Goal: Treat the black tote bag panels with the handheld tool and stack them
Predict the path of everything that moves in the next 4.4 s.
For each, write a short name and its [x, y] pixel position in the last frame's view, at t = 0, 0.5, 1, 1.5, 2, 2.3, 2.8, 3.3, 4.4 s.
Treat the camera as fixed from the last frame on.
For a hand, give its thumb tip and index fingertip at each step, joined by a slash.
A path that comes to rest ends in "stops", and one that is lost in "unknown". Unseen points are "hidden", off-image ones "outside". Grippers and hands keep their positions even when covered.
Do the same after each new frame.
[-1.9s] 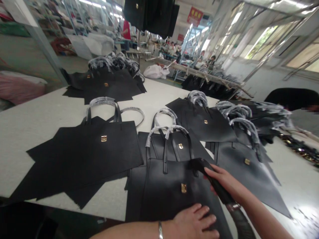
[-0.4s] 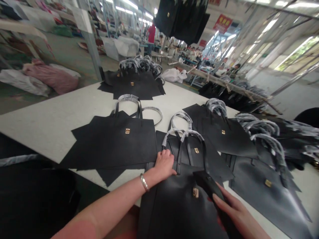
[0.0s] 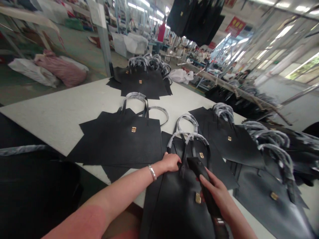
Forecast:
black handheld nozzle tool with hose: [202, 179] [198, 182] [198, 181] [199, 196] [182, 180] [191, 177] [189, 178] [178, 195] [181, 192]
black tote bag panel with gold clasp: [185, 204] [185, 203] [184, 204] [186, 212] [183, 208] [185, 210] [186, 210] [192, 208] [192, 206]
left hand: [177, 169]/[182, 167] [177, 168]/[182, 169] [178, 169]/[183, 168] [169, 174]/[171, 165] [172, 172]/[174, 170] [170, 173]/[172, 170] [166, 172]/[169, 167] [168, 169]/[167, 170] [171, 169]/[171, 168]
right hand: [200, 178]/[201, 169] [199, 185]/[199, 174] [200, 186]/[201, 174] [200, 206]/[200, 190] [183, 187]/[183, 172] [189, 180]/[190, 168] [187, 181]/[188, 169] [182, 207]/[181, 187] [186, 203]/[185, 185]

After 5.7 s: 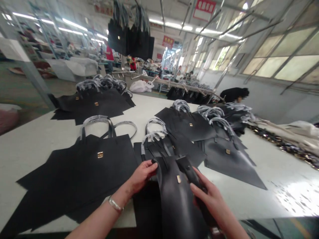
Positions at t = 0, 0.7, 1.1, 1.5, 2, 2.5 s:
black handheld nozzle tool with hose: [191, 176] [257, 219] [220, 209] [216, 203] [199, 189] [180, 192]
black tote bag panel with gold clasp: [177, 196] [190, 213] [184, 212] [182, 213] [180, 215] [173, 213]
left hand: [160, 165]/[162, 168] [202, 194]/[205, 188] [192, 210]/[195, 203] [192, 211]/[194, 203] [179, 214]/[181, 210] [164, 198]/[162, 202]
right hand: [191, 183]/[192, 169] [260, 226]/[257, 215] [220, 207]/[213, 198] [216, 202]/[210, 196] [200, 192]/[198, 182] [179, 195]/[177, 184]

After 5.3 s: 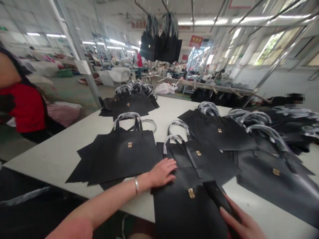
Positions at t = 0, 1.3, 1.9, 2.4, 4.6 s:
black handheld nozzle tool with hose: hidden [221, 171] [227, 173] [194, 192] [165, 196]
black tote bag panel with gold clasp: [187, 202] [192, 198] [200, 205] [194, 223] outside
left hand: [173, 176]/[175, 165] [187, 209]/[191, 188] [198, 209]/[199, 190] outside/[191, 221] [190, 236]/[196, 223]

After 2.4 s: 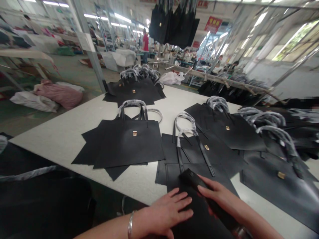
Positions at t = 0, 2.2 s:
black handheld nozzle tool with hose: [199, 186] [171, 187]
black tote bag panel with gold clasp: [197, 214] [185, 238]
left hand: [179, 238]/[194, 212] [191, 225]/[198, 213]
right hand: [197, 184]/[193, 174] [168, 190]/[168, 178]

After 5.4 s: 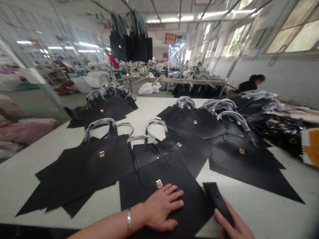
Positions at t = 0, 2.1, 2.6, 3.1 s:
black handheld nozzle tool with hose: [217, 201] [163, 166] [186, 179] [210, 193]
black tote bag panel with gold clasp: [162, 196] [166, 204] [163, 198] [168, 199]
left hand: [178, 227]/[185, 204] [176, 219]/[181, 213] [150, 180]/[140, 169] [148, 176]/[141, 174]
right hand: [213, 205]/[215, 196] [156, 170]/[165, 159] unknown

